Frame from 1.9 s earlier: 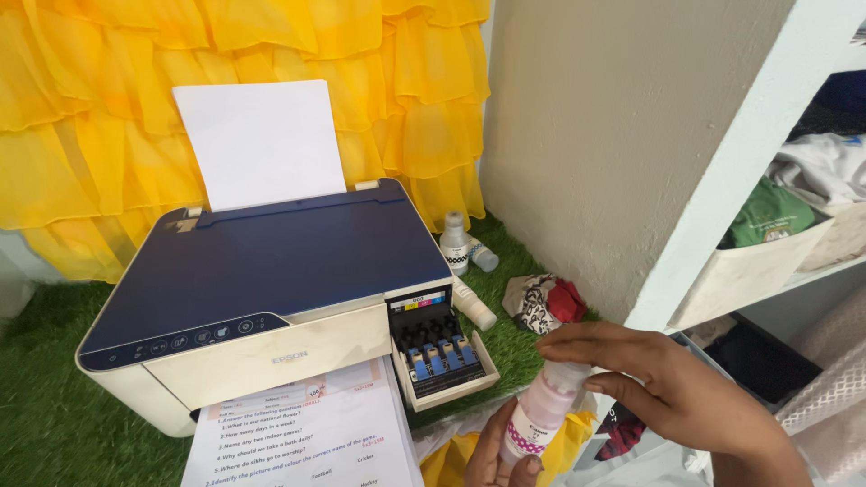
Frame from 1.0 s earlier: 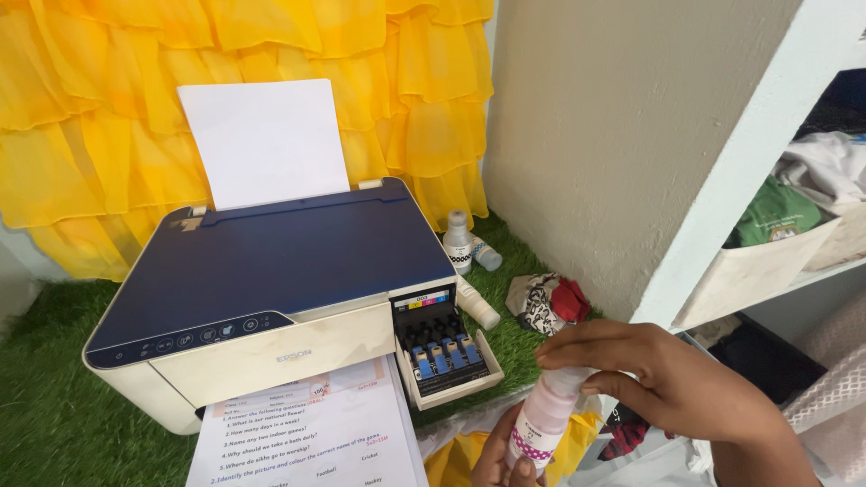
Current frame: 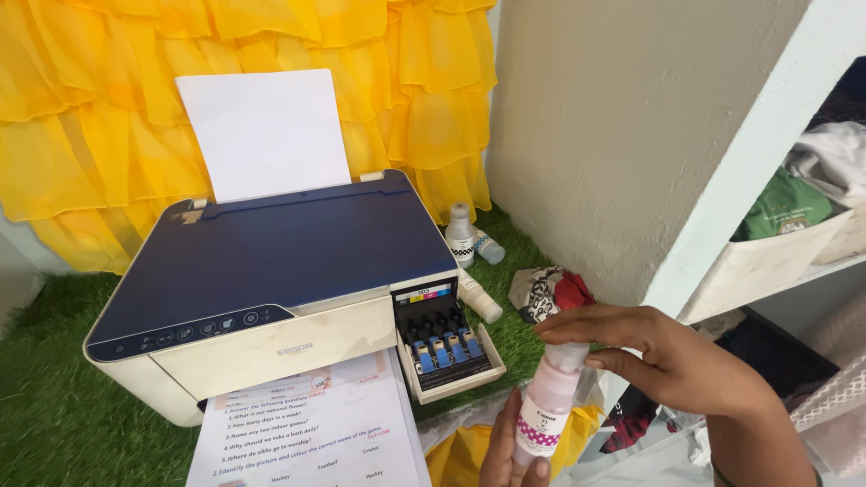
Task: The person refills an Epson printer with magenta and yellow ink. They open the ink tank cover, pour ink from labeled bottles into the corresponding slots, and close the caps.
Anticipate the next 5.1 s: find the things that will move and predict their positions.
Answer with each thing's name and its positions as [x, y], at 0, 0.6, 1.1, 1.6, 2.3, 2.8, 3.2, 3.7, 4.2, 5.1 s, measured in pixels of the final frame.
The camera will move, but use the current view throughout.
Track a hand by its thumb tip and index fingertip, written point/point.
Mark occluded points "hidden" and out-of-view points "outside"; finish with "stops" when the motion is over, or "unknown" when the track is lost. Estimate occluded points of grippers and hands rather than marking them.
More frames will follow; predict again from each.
magenta ink bottle with translucent cap: [549, 400] [544, 402] [546, 403] [544, 403] [539, 399] [538, 400] [535, 399] [535, 399] [547, 413] [392, 422]
left hand: [538, 450]/[513, 395] [540, 449]/[514, 398] [539, 447]/[513, 400] [543, 447]/[514, 395] [542, 445]/[515, 389] [550, 443]/[527, 386] [553, 444]/[530, 386] [548, 445]/[519, 387] [568, 461]/[537, 401] outside/[366, 413]
right hand: [592, 364]/[547, 335] [587, 365]/[543, 337] [581, 371]/[546, 336] [578, 378]/[546, 340] [571, 353]/[540, 328] [572, 362]/[551, 334] [580, 352]/[550, 319] [572, 362]/[556, 325] [583, 375]/[563, 343] [432, 341]/[403, 308]

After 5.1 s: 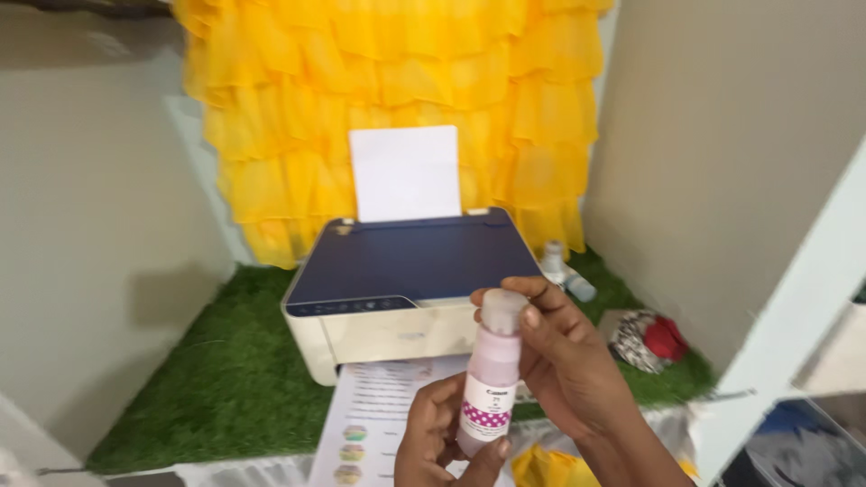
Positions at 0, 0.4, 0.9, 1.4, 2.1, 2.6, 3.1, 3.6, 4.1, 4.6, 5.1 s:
magenta ink bottle with translucent cap: [491, 376] [430, 373] [424, 374] [427, 374] [436, 376] stops
left hand: [505, 441]/[467, 379] [452, 424]/[417, 376] [446, 418]/[415, 380] [448, 420]/[420, 381] [456, 425]/[428, 383] [454, 426]/[429, 386] [458, 427]/[431, 388] [459, 429]/[432, 392] [459, 428]/[430, 391] [460, 429]/[431, 391] [460, 435]/[430, 392]
right hand: [530, 311]/[509, 291] [448, 305]/[430, 300] [434, 316]/[429, 305] [440, 309]/[432, 303] [444, 308]/[427, 291] [457, 309]/[435, 309] [455, 316]/[439, 313] [457, 315]/[441, 314] [460, 316]/[448, 318] [455, 318]/[444, 307] [428, 371]/[427, 312]

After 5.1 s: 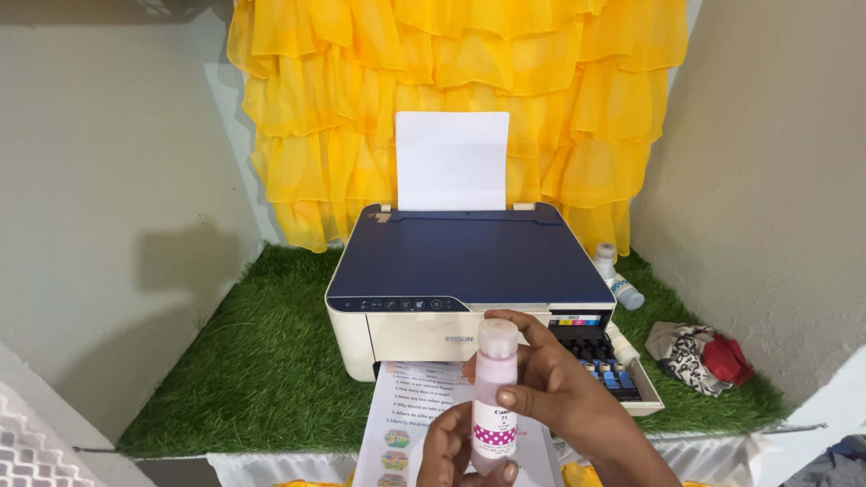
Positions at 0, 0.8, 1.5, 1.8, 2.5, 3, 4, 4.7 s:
left hand: [511, 456]/[474, 404] [506, 458]/[488, 412] stops
right hand: [496, 395]/[487, 323] [529, 328]/[486, 333] [524, 334]/[486, 335] [534, 329]/[488, 324] [536, 328]/[486, 325] [523, 334]/[488, 328] [529, 329]/[484, 333] [534, 328]/[485, 332]

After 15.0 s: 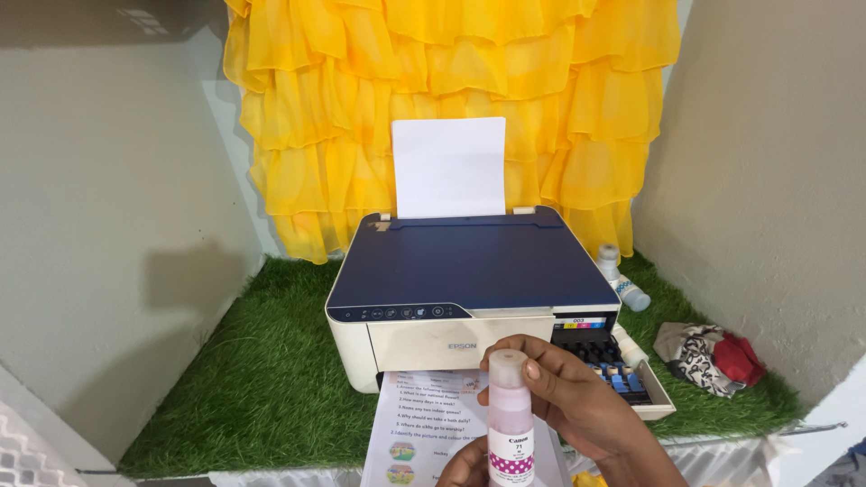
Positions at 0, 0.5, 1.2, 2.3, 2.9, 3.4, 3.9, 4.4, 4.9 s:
magenta ink bottle with translucent cap: [510, 423] [507, 419] [488, 378] [482, 401] [482, 404] [483, 404] [485, 405] [494, 407] [510, 412]
right hand: [524, 359]/[496, 351] [523, 351]/[492, 347] [513, 310]/[471, 306] [498, 337]/[463, 335] [499, 340]/[462, 338] [503, 341]/[463, 334] [497, 344]/[470, 339] [515, 341]/[475, 344] [525, 350]/[493, 350]

